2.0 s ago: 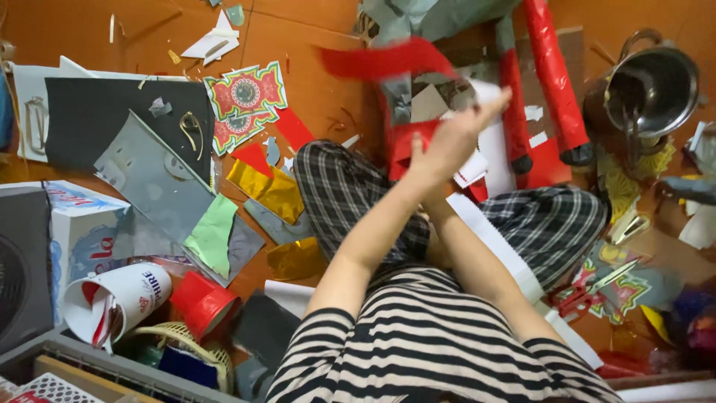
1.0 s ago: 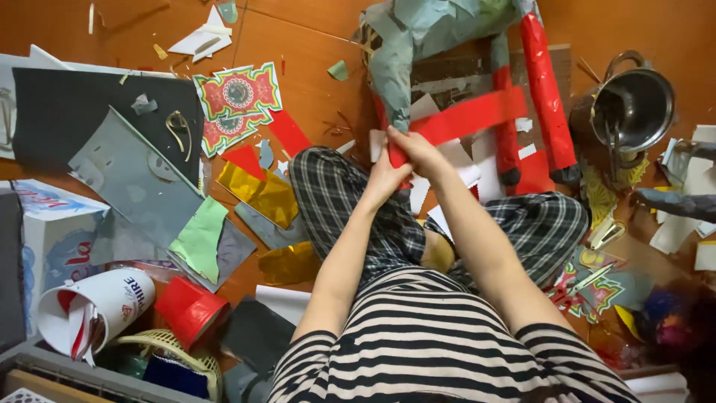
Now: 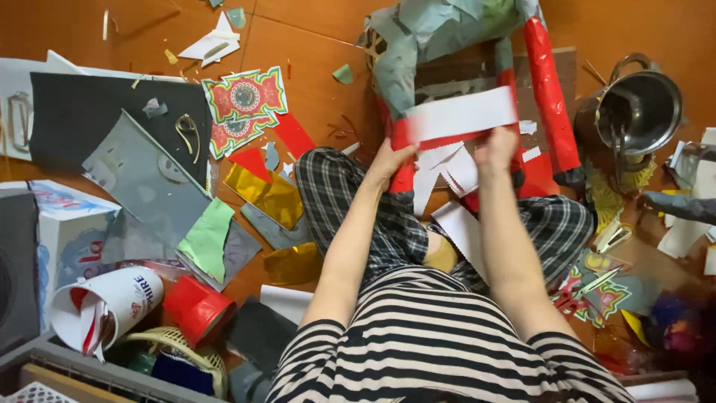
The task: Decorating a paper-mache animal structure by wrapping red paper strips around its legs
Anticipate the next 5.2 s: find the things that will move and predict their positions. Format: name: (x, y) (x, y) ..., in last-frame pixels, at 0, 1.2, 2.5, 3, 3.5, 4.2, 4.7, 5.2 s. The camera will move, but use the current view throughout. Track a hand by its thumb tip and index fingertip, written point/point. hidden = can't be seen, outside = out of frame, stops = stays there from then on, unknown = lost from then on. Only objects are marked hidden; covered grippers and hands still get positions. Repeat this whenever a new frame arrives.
paper-mache animal with red legs: (450, 25) (457, 23) (459, 27) (457, 38) (458, 26) (461, 19) (471, 24) (484, 24)
red paper strip: (459, 118) (485, 83) (493, 110) (444, 93) (390, 108) (407, 54) (408, 66) (421, 63)
left hand: (419, 144)/(406, 132) (467, 132)/(455, 97) (426, 139)/(424, 142) (428, 149)/(419, 147) (415, 99)/(399, 104) (421, 66)/(402, 35) (410, 58)/(403, 40) (392, 58)/(353, 24)
right hand: (493, 114)/(498, 112) (421, 115)/(438, 108) (593, 116)/(627, 108) (403, 117)/(430, 101) (408, 99)/(406, 100) (415, 130)/(411, 132) (417, 136)/(410, 136) (409, 159)/(416, 135)

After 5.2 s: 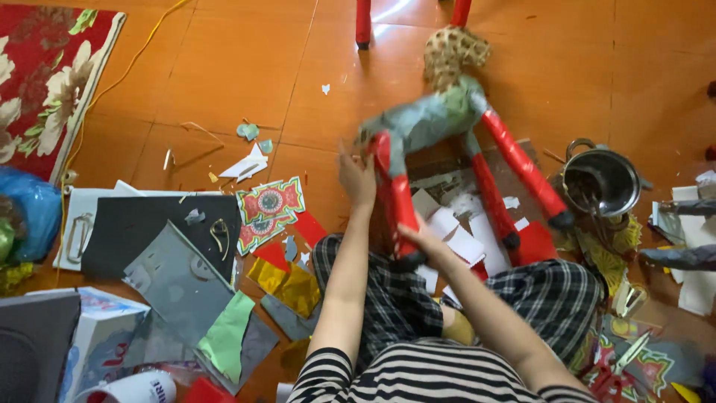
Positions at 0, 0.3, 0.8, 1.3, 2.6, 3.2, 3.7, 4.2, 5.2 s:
paper-mache animal with red legs: (423, 121) (390, 112) (260, 106) (267, 143) (281, 127) stops
red paper strip: (383, 151) (352, 120) (312, 137) (313, 161) (318, 145) stops
long white-backed paper strip with zigzag edge: hidden hidden hidden hidden (519, 358) (554, 258) (593, 206) (605, 209) (499, 238)
left hand: (371, 155)/(339, 138) (378, 227)/(375, 216) (309, 259)/(276, 235) (316, 263)/(278, 246) (437, 274)/(432, 249) (436, 243)/(437, 243) (487, 233)/(489, 234) (498, 237)/(500, 238) (464, 241)/(463, 239)
right hand: (398, 225)/(403, 208) (380, 208)/(379, 191) (331, 279)/(333, 225) (339, 273)/(337, 230) (464, 310)/(464, 297) (594, 253)/(613, 207) unknown

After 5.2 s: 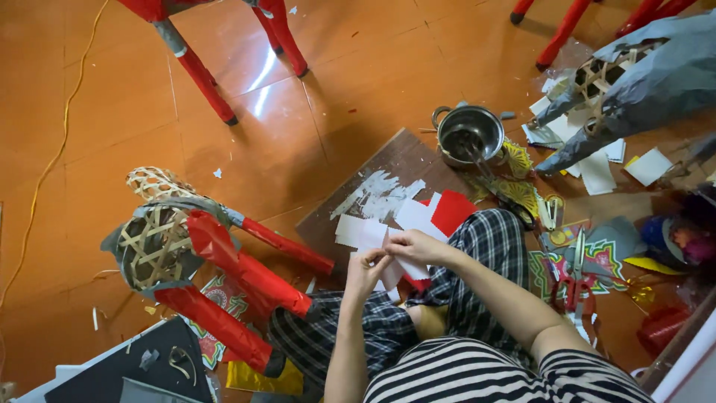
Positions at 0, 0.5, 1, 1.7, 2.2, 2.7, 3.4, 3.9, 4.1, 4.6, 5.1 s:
long white-backed paper strip with zigzag edge: (392, 257) (387, 252) (369, 241) (382, 246) (383, 243) (387, 236) (382, 231) (376, 220) (377, 221) (387, 238) (392, 244)
dark glue tongs: (481, 162) (481, 162) (481, 162) (483, 169) (492, 166) (464, 223) (390, 232) (415, 274) (435, 283) (419, 232) (386, 196)
left hand: (393, 260)/(392, 258) (376, 264)/(378, 274) (377, 247)/(335, 224) (386, 272)/(381, 267) (386, 281)/(376, 274) (377, 271)/(375, 269) (388, 279)/(385, 273) (375, 253)/(380, 252) (375, 249)/(381, 245) (387, 274)/(390, 273) (393, 279)/(398, 279)
right hand: (389, 248)/(390, 257) (405, 209)/(409, 216) (379, 255)/(372, 240) (496, 181)/(498, 174) (501, 178)/(499, 179) (468, 236)/(460, 227) (418, 266)/(407, 245) (449, 302)/(444, 293) (463, 303)/(456, 296) (442, 258)/(439, 254) (408, 222)/(408, 221)

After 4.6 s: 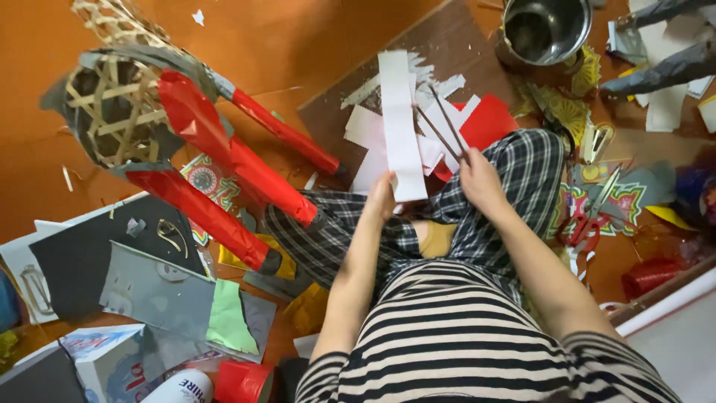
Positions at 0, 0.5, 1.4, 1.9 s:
dark glue tongs: (442, 125) (410, 72) (557, 33) (563, 38)
right hand: (463, 160)/(459, 155) (431, 111)/(430, 108) (556, 62)/(577, 32) (465, 63)/(458, 34)

